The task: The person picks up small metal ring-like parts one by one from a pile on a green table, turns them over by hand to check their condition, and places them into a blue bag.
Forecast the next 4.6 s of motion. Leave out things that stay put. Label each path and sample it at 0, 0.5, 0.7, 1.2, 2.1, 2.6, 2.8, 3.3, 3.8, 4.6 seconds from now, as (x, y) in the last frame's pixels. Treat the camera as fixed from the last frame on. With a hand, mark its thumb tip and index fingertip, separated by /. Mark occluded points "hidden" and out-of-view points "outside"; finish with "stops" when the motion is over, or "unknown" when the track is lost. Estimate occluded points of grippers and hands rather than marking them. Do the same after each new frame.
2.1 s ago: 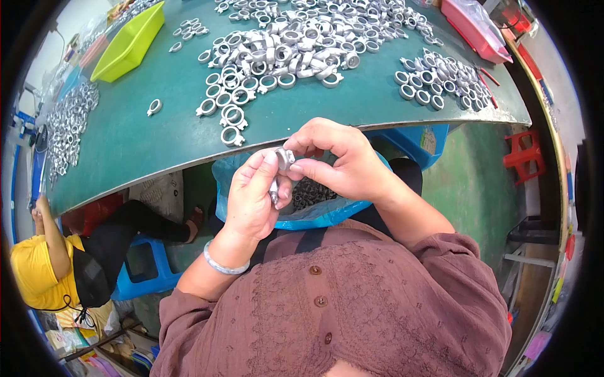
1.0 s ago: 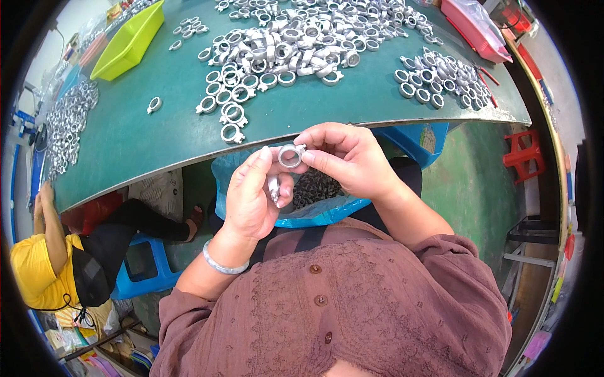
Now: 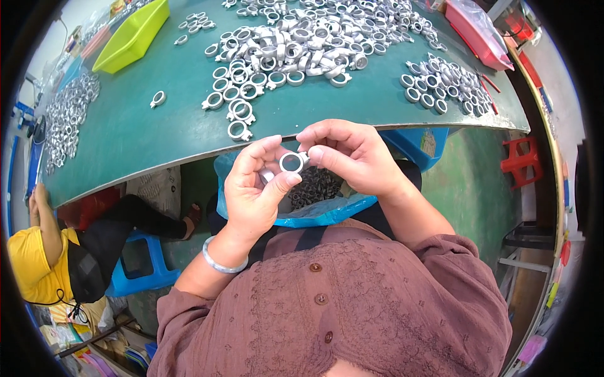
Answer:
silver metal ring with tab: (238, 130) (238, 130) (238, 130) (246, 131) (282, 160) (289, 163) (289, 166) (289, 169) hidden hidden
silver metal ring with tab: (242, 110) (242, 110) (242, 110) (242, 110) (242, 110) (242, 110) (242, 110) (242, 110) (250, 113) (278, 154)
left hand: (296, 175)/(279, 138) (283, 167)/(277, 139) (300, 173)/(295, 151) (275, 167)/(277, 165) (291, 173)/(280, 141) (299, 175)/(287, 145) (297, 181)/(284, 145) (299, 183)/(273, 136) (289, 180)/(285, 161) (284, 167)/(273, 141)
right hand: (314, 154)/(301, 137) (308, 160)/(299, 147) (305, 146)/(301, 134) (261, 145)/(253, 132) (295, 168)/(287, 162) (302, 154)/(293, 155) (306, 161)/(295, 154) (311, 164)/(295, 145) (264, 131)/(255, 117) (289, 147)/(283, 159)

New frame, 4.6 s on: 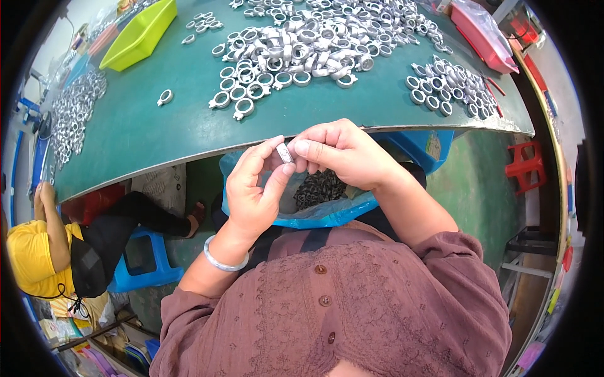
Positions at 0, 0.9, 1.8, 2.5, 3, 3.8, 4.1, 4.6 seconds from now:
silver metal ring with tab: (284, 154) (292, 160) (295, 166) hidden hidden hidden hidden hidden
silver metal ring with tab: (244, 107) (244, 107) (244, 107) (244, 107) (271, 140) (288, 154) (292, 159) (292, 162)
left hand: (290, 167)/(280, 140) (298, 173)/(288, 143) (300, 181)/(281, 134) (298, 181)/(295, 165) (280, 161)/(262, 127) (294, 166)/(282, 138) (297, 172)/(285, 140) (298, 175)/(281, 133)
right hand: (296, 146)/(289, 158) (305, 147)/(297, 160) (312, 162)/(300, 145) (257, 118)/(255, 112) (284, 146)/(278, 144) (304, 148)/(294, 153) (307, 155)/(296, 150) (312, 160)/(298, 143)

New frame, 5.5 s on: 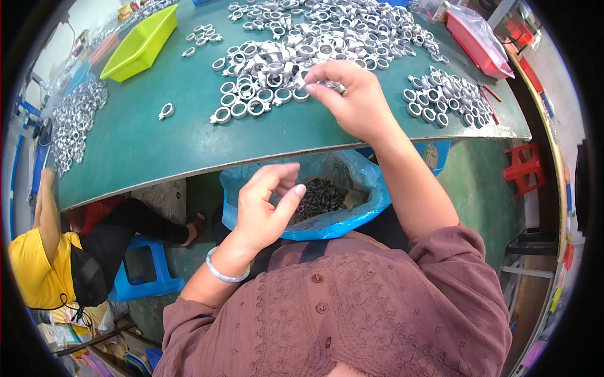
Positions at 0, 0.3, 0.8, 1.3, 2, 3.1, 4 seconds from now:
silver metal ring with tab: (304, 82) (293, 136) (295, 154) (298, 159) (298, 165) (301, 186) hidden
silver metal ring with tab: hidden hidden hidden hidden hidden (333, 81) (299, 152)
left hand: (298, 191)/(298, 169) (301, 164)/(282, 125) (299, 170)/(291, 143) (300, 174)/(293, 146) (303, 181)/(287, 139) (301, 186)/(309, 169) (294, 161)/(299, 153)
right hand: (311, 88)/(307, 83) (304, 141)/(297, 138) (307, 158)/(301, 156) (310, 156)/(300, 146) (313, 160)/(306, 155) (336, 87)/(338, 78) (308, 166)/(310, 152)

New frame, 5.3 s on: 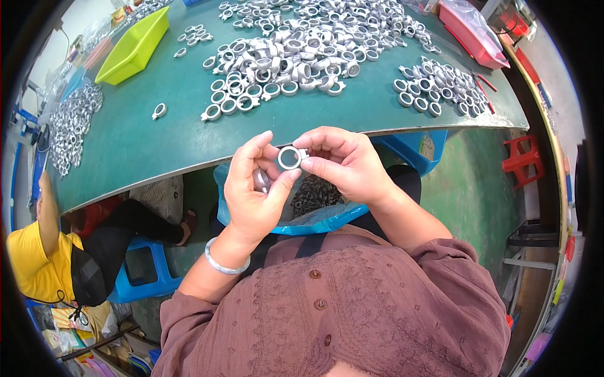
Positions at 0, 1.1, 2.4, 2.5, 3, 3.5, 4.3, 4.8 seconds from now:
silver metal ring with tab: (261, 180) (273, 188) hidden hidden hidden hidden hidden hidden
silver metal ring with tab: (290, 157) (292, 172) hidden hidden hidden hidden hidden hidden
silver metal ring with tab: hidden hidden (286, 146) (286, 146) (287, 154) (286, 157) (291, 158) (291, 160)
left hand: (295, 171)/(269, 134) (299, 182)/(296, 157) (288, 157)/(282, 130) (293, 160)/(283, 134) (296, 166)/(285, 144) (297, 167)/(285, 146) (303, 173)/(287, 144) (296, 174)/(273, 127)
right hand: (303, 162)/(295, 150) (323, 120)/(317, 108) (292, 135)/(290, 145) (293, 138)/(291, 148) (303, 147)/(293, 142) (304, 151)/(292, 145) (307, 154)/(297, 148) (312, 160)/(299, 145)

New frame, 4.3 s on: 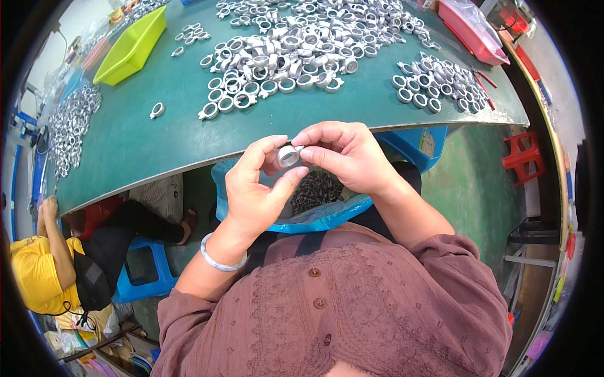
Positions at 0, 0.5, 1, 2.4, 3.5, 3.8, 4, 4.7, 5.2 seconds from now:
silver metal ring with tab: (324, 79) (324, 79) (323, 79) (293, 118) (288, 154) (289, 154) (290, 155) (289, 160) (289, 161)
left hand: (301, 170)/(285, 141) (295, 171)/(271, 124) (304, 184)/(300, 158) (288, 148)/(290, 131) (295, 166)/(284, 133) (301, 172)/(285, 136) (300, 173)/(288, 137) (298, 174)/(275, 128) (296, 173)/(273, 124)
right hand: (305, 152)/(295, 145) (310, 157)/(297, 142) (331, 87)/(327, 72) (301, 129)/(301, 124) (305, 151)/(298, 142) (306, 152)/(297, 141) (306, 152)/(299, 142) (309, 163)/(298, 129) (307, 162)/(295, 137)

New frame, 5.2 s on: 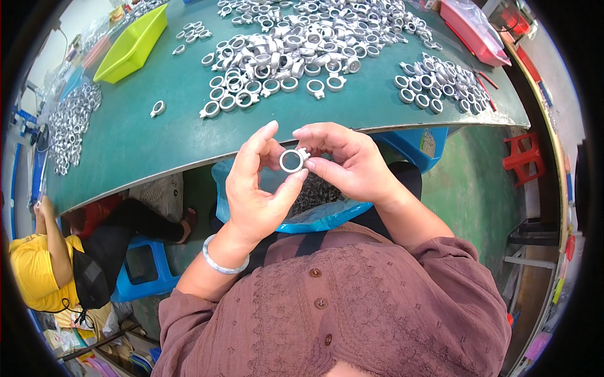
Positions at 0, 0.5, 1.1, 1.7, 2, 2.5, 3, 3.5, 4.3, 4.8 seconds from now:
silver metal ring with tab: (315, 87) (315, 87) (315, 87) (316, 87) (299, 104) (290, 144) (290, 147) (290, 151) (293, 152) (292, 158)
left hand: (298, 173)/(275, 123) (301, 169)/(276, 119) (301, 168)/(285, 119) (305, 188)/(304, 162) (294, 164)/(283, 125) (295, 158)/(286, 130) (290, 158)/(288, 131) (291, 162)/(288, 133) (295, 165)/(288, 129) (292, 167)/(283, 131)
right hand: (309, 162)/(297, 136) (308, 160)/(297, 148) (310, 162)/(298, 150) (336, 92)/(323, 87) (310, 115)/(304, 107) (304, 147)/(293, 144) (304, 147)/(294, 148) (306, 142)/(296, 149) (308, 139)/(299, 151) (310, 153)/(301, 148)

